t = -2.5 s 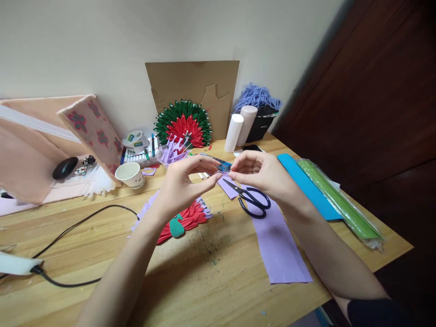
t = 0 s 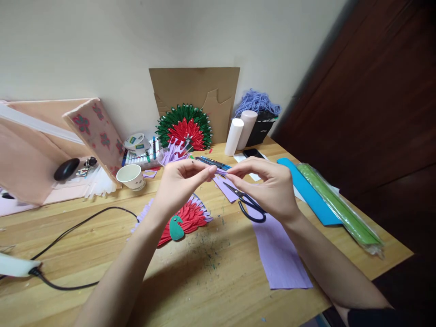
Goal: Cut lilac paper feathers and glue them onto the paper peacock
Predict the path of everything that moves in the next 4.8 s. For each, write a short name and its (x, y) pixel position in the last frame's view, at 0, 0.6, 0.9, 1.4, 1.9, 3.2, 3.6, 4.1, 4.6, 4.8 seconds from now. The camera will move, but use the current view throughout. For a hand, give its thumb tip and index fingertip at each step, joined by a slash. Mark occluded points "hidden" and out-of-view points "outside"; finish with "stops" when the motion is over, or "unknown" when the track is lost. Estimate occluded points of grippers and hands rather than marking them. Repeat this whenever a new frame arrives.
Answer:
small lilac paper feather: (221, 173) (222, 173) (223, 174) (220, 175) (199, 189) outside outside outside outside outside
white hot glue gun: (13, 265) (13, 265) (13, 265) (13, 265) (13, 265) outside outside outside outside outside
left hand: (218, 170)/(217, 172) (222, 171)/(220, 175) (221, 168)/(221, 173) (219, 169)/(215, 173) (196, 185)/(193, 186) outside outside outside outside outside
right hand: (231, 174)/(228, 175) (229, 177)/(227, 174) (232, 176)/(230, 176) (228, 178)/(226, 180) (209, 194)/(209, 195) (1, 289)/(34, 260) outside outside outside outside

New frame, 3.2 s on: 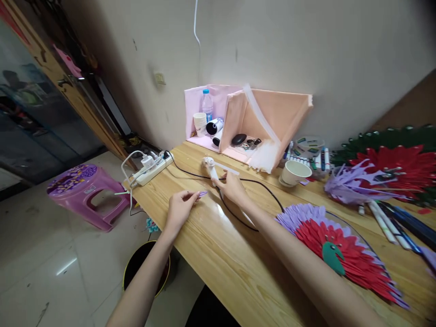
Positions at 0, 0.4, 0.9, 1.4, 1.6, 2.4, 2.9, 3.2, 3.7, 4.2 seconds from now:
small lilac paper feather: (202, 194) (193, 188) (194, 189) (196, 190) (195, 189) (196, 191) (191, 185) (209, 189) (319, 211) outside
white hot glue gun: (212, 170) (213, 171) (218, 191) (220, 190) (219, 191) (222, 190) (223, 178) (213, 168) (218, 167) (218, 167)
left hand: (201, 193)/(201, 194) (192, 186)/(193, 187) (193, 188)/(194, 189) (194, 189)/(195, 189) (194, 189)/(195, 189) (195, 189)/(195, 189) (190, 184)/(190, 185) (205, 188)/(206, 191) (320, 210)/(312, 213) outside
right hand: (214, 178)/(221, 175) (212, 182)/(212, 185) (218, 202)/(216, 206) (220, 201)/(219, 205) (220, 202)/(218, 207) (221, 201)/(221, 205) (220, 187)/(218, 190) (211, 175)/(211, 175) (341, 220)/(334, 217) outside

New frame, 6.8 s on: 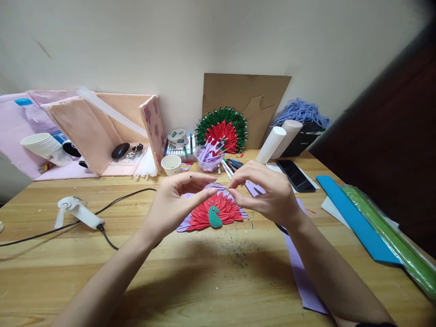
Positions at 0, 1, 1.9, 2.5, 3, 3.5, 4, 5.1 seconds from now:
small lilac paper feather: (220, 187) (222, 187) (212, 182) (235, 231) (225, 196) (219, 196) (219, 180) (83, 259)
left hand: (218, 192)/(218, 182) (217, 191)/(216, 182) (204, 181)/(203, 180) (221, 211)/(228, 223) (211, 184)/(208, 189) (216, 191)/(212, 196) (207, 180)/(205, 188) (82, 260)/(85, 263)
right hand: (232, 190)/(231, 190) (234, 189)/(232, 192) (243, 184)/(241, 182) (229, 219)/(226, 223) (226, 190)/(227, 191) (220, 190)/(221, 192) (225, 180)/(226, 181) (137, 220)/(134, 217)

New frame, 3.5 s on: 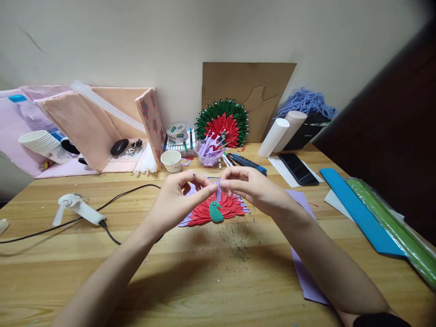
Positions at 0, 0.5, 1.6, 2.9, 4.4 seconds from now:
small lilac paper feather: (219, 191) (218, 175) (85, 255) (58, 249) (43, 271)
white hot glue gun: (80, 207) (80, 207) (80, 207) (75, 238) (67, 217)
left hand: (216, 186)/(212, 191) (206, 175)/(204, 183) (84, 256)/(88, 259) (57, 252)/(61, 252) (35, 280)/(51, 274)
right hand: (220, 185)/(221, 187) (225, 175)/(226, 176) (137, 216)/(134, 214) (87, 246)/(103, 249) (75, 223)/(81, 220)

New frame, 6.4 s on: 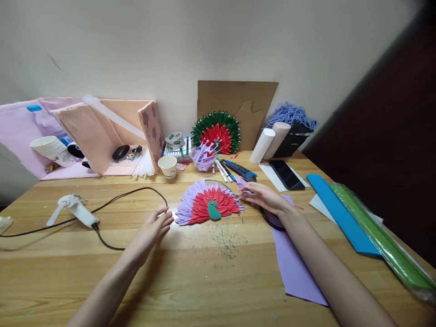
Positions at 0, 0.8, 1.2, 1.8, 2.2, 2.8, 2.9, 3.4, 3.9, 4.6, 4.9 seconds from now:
small lilac paper feather: (241, 185) (242, 189) (242, 186) (221, 201) (217, 196) (217, 196) (217, 197) (213, 201) (210, 203) (207, 204) (205, 203)
red and lilac paper peacock: (211, 203) (207, 205) (198, 204) (190, 223) (194, 228) (195, 230) stops
left hand: (173, 211)/(170, 209) (181, 209)/(181, 209) (180, 205)/(179, 204) (171, 197)/(165, 196) (200, 208)/(201, 212) stops
right hand: (246, 187)/(245, 186) (247, 191)/(245, 190) (247, 187)/(245, 188) (225, 199)/(228, 203) (223, 195)/(225, 198) (223, 195)/(226, 199) (223, 195)/(226, 200) (221, 200)/(222, 203) (215, 204)/(216, 206) (212, 205)/(211, 204) (210, 205)/(209, 205)

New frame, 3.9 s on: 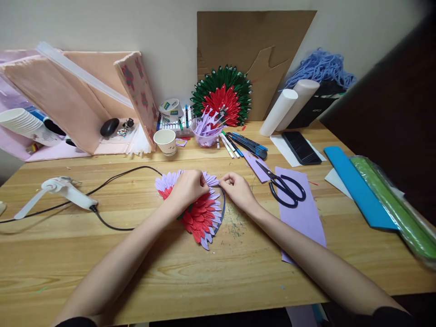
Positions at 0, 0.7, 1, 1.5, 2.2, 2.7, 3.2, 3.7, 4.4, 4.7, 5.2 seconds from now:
red and lilac paper peacock: (197, 209) (197, 210) (197, 210) (197, 209) (196, 209) (196, 209) (196, 208) (194, 205) (198, 198) (213, 193) (208, 207)
left hand: (203, 185)/(204, 187) (204, 185)/(204, 187) (203, 185)/(204, 187) (204, 186)/(204, 188) (204, 185)/(204, 188) (204, 185)/(205, 188) (203, 183)/(204, 185) (187, 175)/(185, 168) (176, 203)/(183, 160) (191, 173)/(187, 161) (210, 172)/(208, 168)
right hand: (220, 182)/(221, 185) (217, 184)/(216, 183) (214, 184)/(214, 184) (214, 185)/(212, 185) (212, 185)/(211, 186) (216, 182)/(214, 182) (213, 184)/(212, 184) (219, 170)/(215, 173) (223, 182)/(222, 175) (226, 163)/(227, 157) (217, 172)/(218, 164)

